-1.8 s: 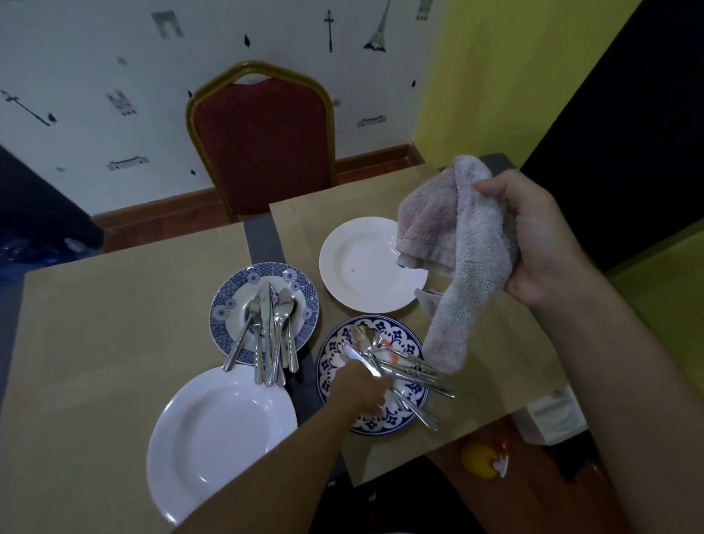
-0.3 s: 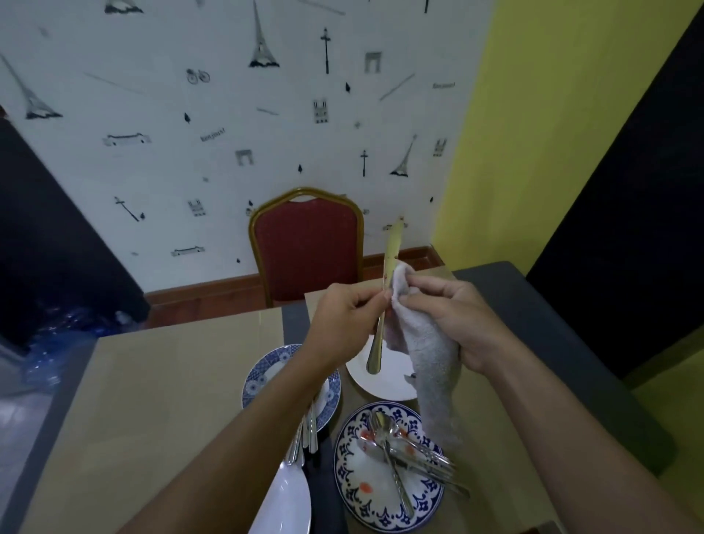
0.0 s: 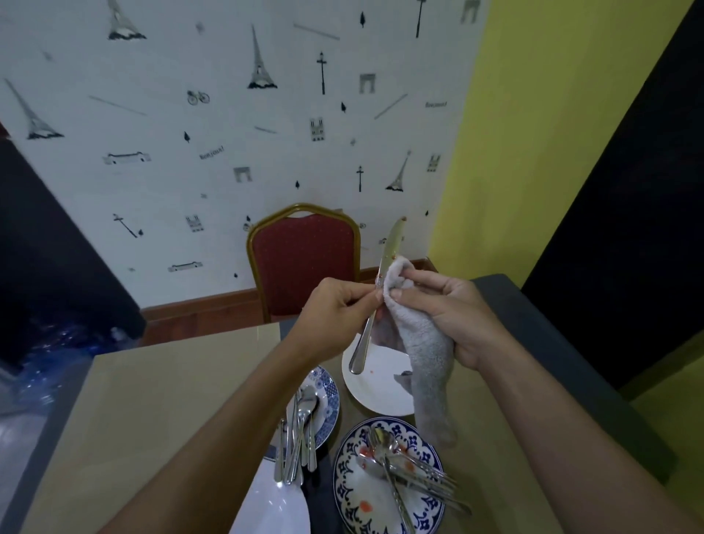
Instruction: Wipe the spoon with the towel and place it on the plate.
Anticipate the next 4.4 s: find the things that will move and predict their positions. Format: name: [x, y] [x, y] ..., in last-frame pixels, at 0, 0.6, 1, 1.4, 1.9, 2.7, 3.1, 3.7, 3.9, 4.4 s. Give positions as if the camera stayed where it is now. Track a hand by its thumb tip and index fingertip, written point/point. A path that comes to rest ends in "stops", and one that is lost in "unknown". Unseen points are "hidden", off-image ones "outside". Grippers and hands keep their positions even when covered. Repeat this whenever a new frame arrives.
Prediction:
grey and pink towel: [422, 341] [411, 329] [411, 290] [407, 314] [395, 326] [416, 372] [420, 360] [408, 336] [411, 325] [402, 319]
steel table knife: [377, 295] [377, 311] [383, 327] [380, 298] [389, 330] [371, 296] [374, 275] [376, 315] [361, 313] [377, 318]
left hand: [378, 292]/[390, 300] [384, 308]/[390, 328] [390, 317]/[384, 340] [383, 295]/[388, 320] [371, 237]/[368, 252] [329, 216]/[335, 220] [321, 199]/[335, 194] [364, 228]/[361, 234] [374, 242]/[373, 246] [362, 235]/[360, 237]
right hand: [391, 295]/[390, 274] [377, 269]/[391, 264] [410, 224]/[417, 224] [381, 251]/[378, 258] [366, 269]/[362, 278] [384, 323]/[369, 333] [402, 308]/[383, 317] [374, 297]/[365, 290] [372, 270]/[369, 261] [368, 267]/[368, 235]

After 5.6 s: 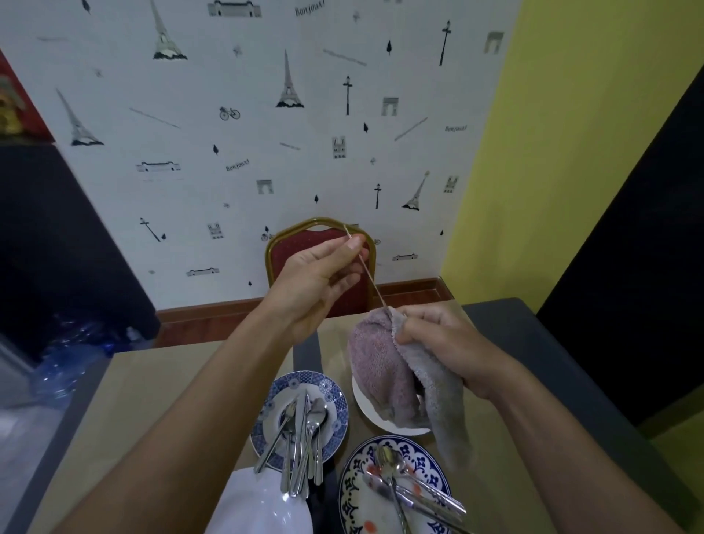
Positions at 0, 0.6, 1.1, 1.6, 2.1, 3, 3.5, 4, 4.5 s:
grey and pink towel: [416, 377] [402, 357] [402, 370] [411, 383] [432, 375] [469, 407] [480, 402] [454, 390] [462, 346]
steel table knife: [385, 306] [385, 323] [362, 302] [305, 346] [287, 428] [297, 439] stops
steel fork: [396, 495] [396, 495] [396, 495] [396, 495] [396, 495] [398, 494] [395, 482] [399, 361] [419, 354]
left hand: [360, 244]/[368, 243] [387, 270]/[377, 278] [372, 284]/[373, 290] [313, 335]/[320, 345] [282, 436]/[284, 448] [402, 500]/[394, 522] [393, 494]/[389, 510] [398, 365]/[404, 375] [414, 355]/[416, 362]
right hand: [392, 330]/[392, 346] [380, 310]/[372, 298] [377, 322]/[369, 318] [391, 340]/[386, 331] [421, 336]/[418, 332] [454, 361]/[450, 357] [464, 354]/[460, 349] [428, 337]/[422, 315] [443, 287]/[434, 274]

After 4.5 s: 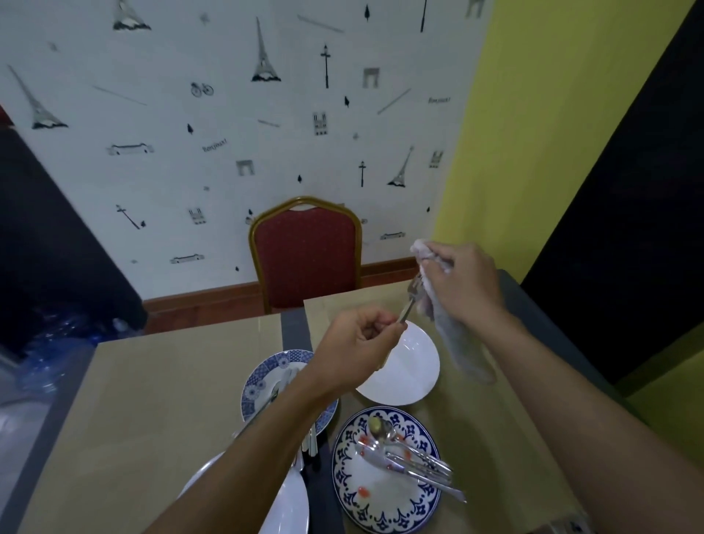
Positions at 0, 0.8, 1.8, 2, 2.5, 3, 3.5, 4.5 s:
grey and pink towel: [445, 314] [425, 324] [433, 339] [431, 344] [417, 312] [415, 333] [429, 356] [407, 338]
steel fork: [400, 319] [397, 297] [391, 264] [399, 258] [394, 265] [389, 272] [378, 286] [383, 271]
left hand: [398, 323]/[400, 331] [393, 302]/[397, 320] [350, 219]/[362, 216] [351, 212]/[363, 217] [381, 240]/[381, 252] [373, 230]/[374, 247] [345, 231]/[348, 246] [367, 233]/[367, 240]
right hand: [426, 257]/[417, 244] [399, 269]/[394, 272] [402, 289]/[393, 299] [409, 285]/[393, 293] [385, 256]/[389, 216] [383, 274]/[377, 262] [389, 307]/[383, 314] [384, 275]/[368, 285]

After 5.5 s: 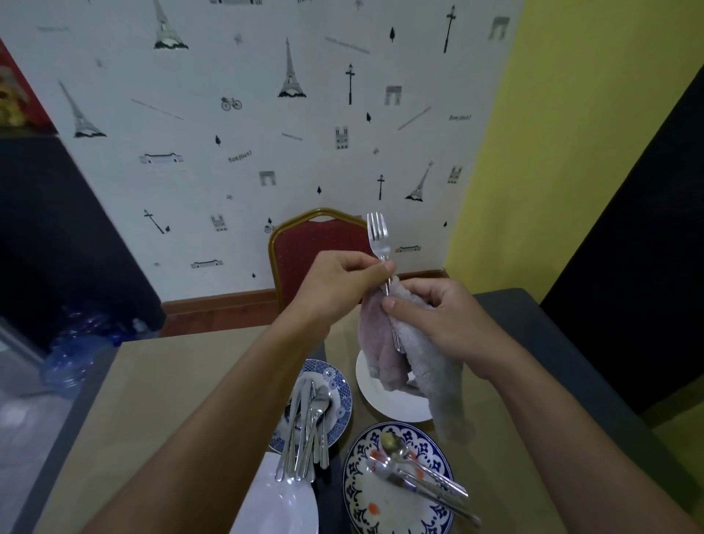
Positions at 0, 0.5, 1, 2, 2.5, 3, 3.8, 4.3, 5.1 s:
grey and pink towel: [420, 352] [433, 357] [441, 350] [466, 355] [479, 371] [444, 380] [440, 340] [424, 339] [416, 349]
steel fork: [387, 281] [328, 315] [291, 419] [291, 423] [291, 423] [291, 423] hidden hidden hidden
steel table knife: [422, 489] [422, 489] [422, 489] [426, 488] [413, 496] [386, 447] [403, 351] [400, 317] [405, 317]
left hand: [391, 264]/[390, 277] [328, 301]/[331, 319] [278, 418]/[290, 428] [414, 481]/[407, 498] [421, 498]/[417, 507] [389, 443]/[389, 464] [410, 347]/[411, 366] [402, 317]/[416, 328] [392, 250]/[395, 259]
right hand: [385, 297]/[378, 300] [407, 310]/[403, 305] [429, 307]/[423, 303] [452, 311]/[449, 309] [462, 323]/[459, 321] [424, 325]/[418, 333] [413, 282]/[414, 269] [405, 278]/[396, 284] [394, 284]/[387, 297]

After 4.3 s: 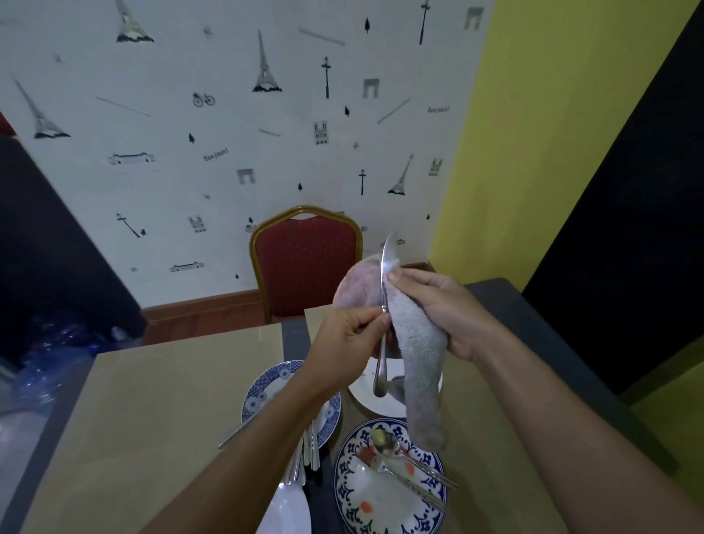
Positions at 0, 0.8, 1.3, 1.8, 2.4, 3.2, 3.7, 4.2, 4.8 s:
grey and pink towel: [409, 336] [401, 346] [409, 370] [413, 356] [417, 345] [405, 337] [398, 337] [392, 361] [396, 358]
steel table knife: [384, 315] [389, 315] [390, 291] [387, 327] [384, 300] [369, 285] [367, 293] [366, 301] [360, 276]
left hand: [386, 315]/[401, 325] [374, 247]/[376, 255] [355, 231]/[367, 235] [384, 259]/[378, 265] [379, 264]/[383, 277] [362, 264]/[373, 285] [354, 261]/[361, 287] [360, 272]/[365, 284] [364, 270]/[369, 288]
right hand: [387, 275]/[379, 281] [376, 281]/[371, 295] [393, 311]/[386, 330] [383, 301]/[375, 301] [388, 280]/[378, 265] [367, 280]/[372, 263] [352, 277]/[353, 269] [361, 299]/[356, 315] [368, 301]/[361, 307]

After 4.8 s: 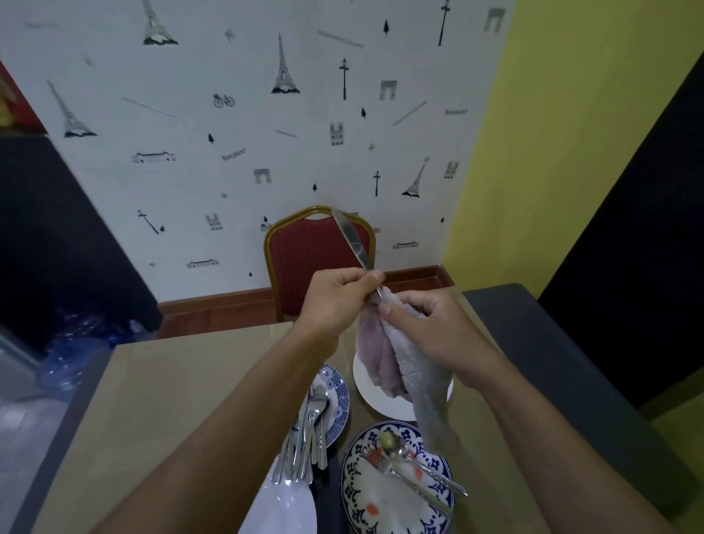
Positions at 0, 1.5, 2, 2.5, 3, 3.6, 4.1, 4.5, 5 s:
grey and pink towel: [407, 361] [448, 347] [485, 373] [456, 376] [434, 367] [435, 327] [426, 342] [412, 340] [416, 361]
steel table knife: [373, 277] [294, 430] [294, 430] [294, 430] hidden hidden hidden hidden hidden
steel fork: [410, 483] [410, 483] [410, 484] [394, 431] [395, 340] [394, 335] [409, 332] [401, 330] [388, 307]
left hand: [377, 272]/[381, 290] [367, 440]/[362, 459] [413, 486]/[412, 496] [394, 426]/[401, 450] [401, 331]/[406, 360] [399, 321]/[402, 354] [402, 314]/[401, 339] [386, 260]/[386, 265] [370, 248]/[370, 260]
right hand: [380, 303]/[373, 308] [438, 295]/[434, 302] [472, 320]/[469, 328] [440, 316]/[435, 333] [397, 316]/[396, 306] [434, 256]/[441, 260] [398, 283]/[395, 286] [384, 285]/[380, 285] [380, 312]/[378, 317]

